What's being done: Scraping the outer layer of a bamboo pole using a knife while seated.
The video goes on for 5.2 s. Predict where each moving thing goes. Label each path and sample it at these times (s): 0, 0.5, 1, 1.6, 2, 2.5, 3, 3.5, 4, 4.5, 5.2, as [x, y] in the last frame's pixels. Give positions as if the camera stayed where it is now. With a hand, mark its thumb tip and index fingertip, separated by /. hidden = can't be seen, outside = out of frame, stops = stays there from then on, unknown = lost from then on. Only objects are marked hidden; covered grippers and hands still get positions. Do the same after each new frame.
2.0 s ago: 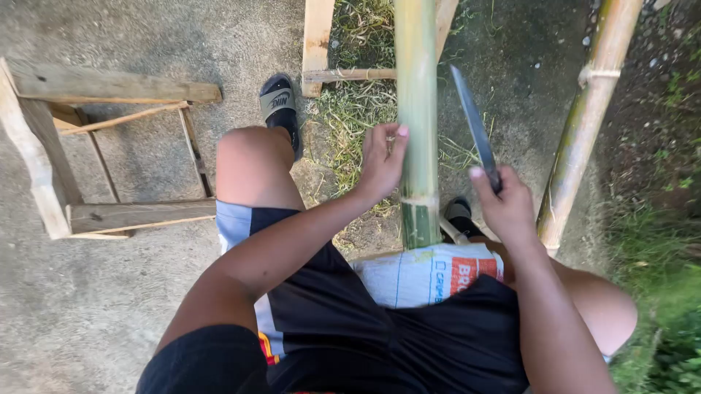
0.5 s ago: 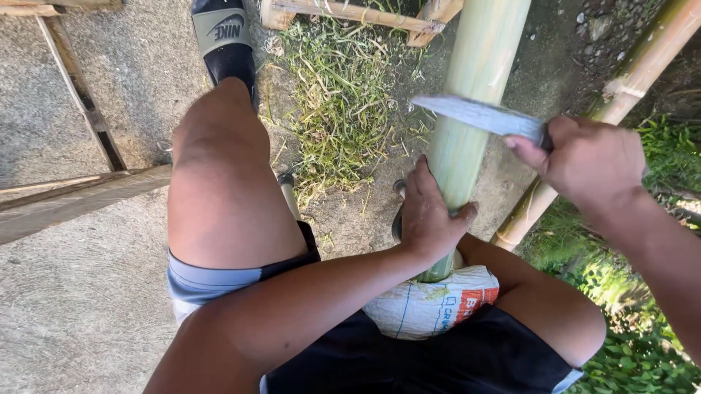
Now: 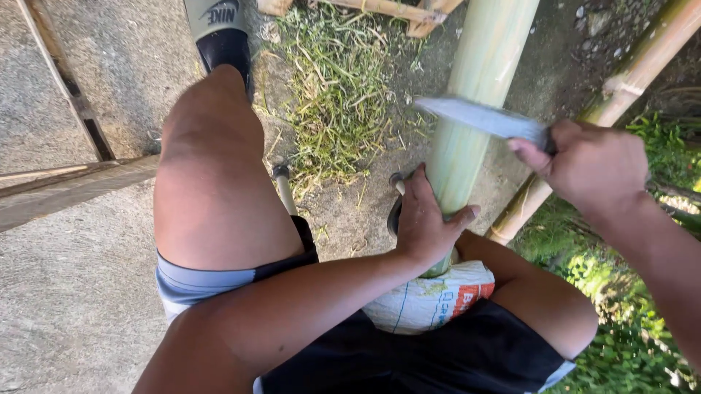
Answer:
knife with dark handle: [509, 126] [506, 139] [499, 143] [517, 118] [478, 165] [494, 128] [531, 62] [507, 77] [518, 37] outside outside
pale green bamboo pole: [476, 96] [478, 92] [472, 94] [475, 91] [473, 89] [479, 89] [480, 83] [476, 85] [483, 82] [479, 80] [487, 77]
right hand: [505, 172]/[555, 170] [502, 180]/[557, 178] [504, 180]/[558, 178] [516, 167]/[568, 162] [499, 176]/[553, 168] [510, 147]/[569, 148] [530, 118]/[579, 124] [528, 93]/[579, 88] [554, 29]/[601, 19] [559, 2]/[610, 2] outside

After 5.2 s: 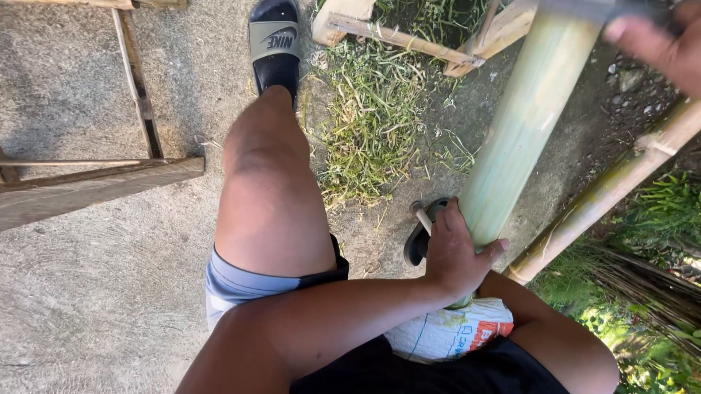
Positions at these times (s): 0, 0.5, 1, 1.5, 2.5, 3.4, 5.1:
knife with dark handle: [602, 7] [595, 23] [587, 44] [589, 42] [611, 16] [593, 11] hidden
left hand: [508, 245]/[455, 198] [506, 247]/[456, 201] [508, 245]/[455, 198] [507, 246]/[455, 200] [508, 244]/[456, 198] [508, 246]/[455, 200] [521, 242]/[466, 195]
right hand: [637, 42]/[672, 52] [600, 54]/[647, 74] [609, 58]/[643, 64] [616, 65]/[653, 77] [619, 48]/[650, 62] [604, 37]/[641, 42] [622, 56]/[635, 46]

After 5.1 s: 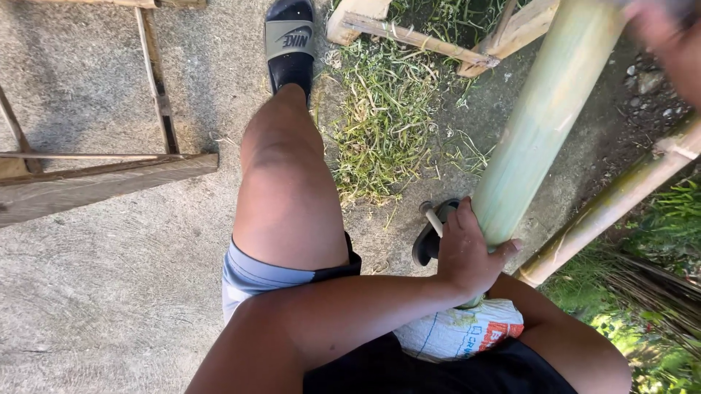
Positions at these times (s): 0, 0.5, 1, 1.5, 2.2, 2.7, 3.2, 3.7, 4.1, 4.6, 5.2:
knife with dark handle: hidden outside outside [618, 10] [599, 16] [577, 27] [590, 15] [600, 11] [606, 47] [633, 18] [646, 4]
pale green bamboo pole: [541, 123] [539, 116] [542, 116] [544, 114] [549, 111] [548, 112] [552, 113] [554, 110] [544, 115] [544, 119] [549, 119]
right hand: [634, 60]/[647, 50] [616, 65]/[649, 81] [624, 63]/[648, 75] [643, 33]/[657, 42] [614, 36]/[645, 52] [595, 43]/[653, 45] [606, 37]/[636, 29] [612, 23]/[634, 29] [622, 65]/[630, 87] [646, 29]/[618, 67] [644, 31]/[626, 66]

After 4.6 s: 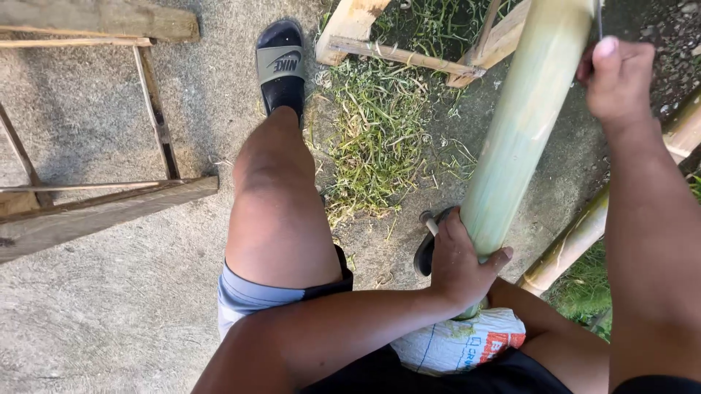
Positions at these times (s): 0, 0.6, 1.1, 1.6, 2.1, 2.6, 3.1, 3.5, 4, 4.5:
knife with dark handle: [600, 31] [611, 18] [556, 96] [601, 52] [582, 82] [474, 270] [475, 282] [479, 283] [480, 281] [481, 263]
pale green bamboo pole: [517, 134] [522, 133] [522, 134] [518, 129] [521, 134] [511, 159] [502, 157] [502, 166] [499, 167] [505, 176]
left hand: [511, 253]/[460, 209] [512, 252]/[462, 209] [513, 251]/[460, 207] [511, 246]/[456, 202] [514, 251]/[465, 204] [468, 342]/[429, 276] [464, 296]/[436, 271] [442, 268]/[447, 263] [443, 263]/[448, 260] [447, 245]/[454, 252]
right hand: [613, 41]/[592, 77] [611, 43]/[600, 76] [570, 107]/[583, 121] [583, 99]/[583, 128] [578, 112]/[583, 146] [478, 285]/[517, 296] [470, 296]/[516, 300] [469, 301]/[517, 307] [467, 298]/[515, 310] [470, 279]/[518, 297]

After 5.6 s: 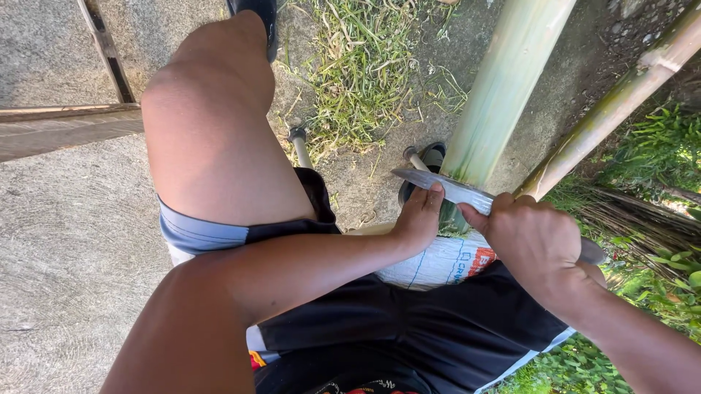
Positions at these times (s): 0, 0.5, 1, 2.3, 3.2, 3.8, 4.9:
knife with dark handle: [474, 199] [491, 164] [476, 198] [477, 201] [475, 199] [472, 181] [462, 193]
left hand: [438, 183]/[443, 182] [463, 201]/[431, 169] [443, 200]/[448, 186] [445, 190]/[449, 184] [447, 191]/[444, 177] [444, 172]/[448, 173] [439, 185]/[443, 183]
right hand: [463, 212]/[514, 225] [487, 186]/[534, 200] [464, 215]/[515, 220] [465, 216]/[517, 228] [465, 216]/[514, 229] [463, 195]/[508, 211] [451, 209]/[499, 223]

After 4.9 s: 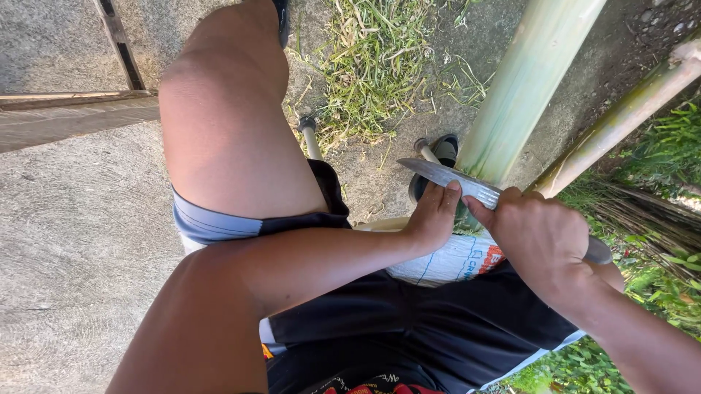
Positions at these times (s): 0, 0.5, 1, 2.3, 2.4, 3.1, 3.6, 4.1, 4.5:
knife with dark handle: [480, 192] [484, 171] [471, 218] [522, 241] [520, 241] [520, 235] stops
pale green bamboo pole: [529, 70] [529, 70] [529, 70] [535, 123] [531, 127] [519, 128] [517, 129] [515, 131] [515, 135]
left hand: [455, 183]/[459, 180] [459, 163]/[463, 169] [432, 172]/[442, 189] [468, 165]/[475, 146] [468, 164]/[477, 142] [460, 157]/[474, 138] [462, 154]/[473, 136] stops
right hand: [469, 208]/[519, 225] [475, 187]/[519, 207] [492, 258]/[513, 247] [651, 292]/[599, 296] [649, 294]/[598, 295] [649, 293]/[601, 296] [641, 290]/[599, 296] [647, 278]/[604, 289] [645, 279]/[603, 290]

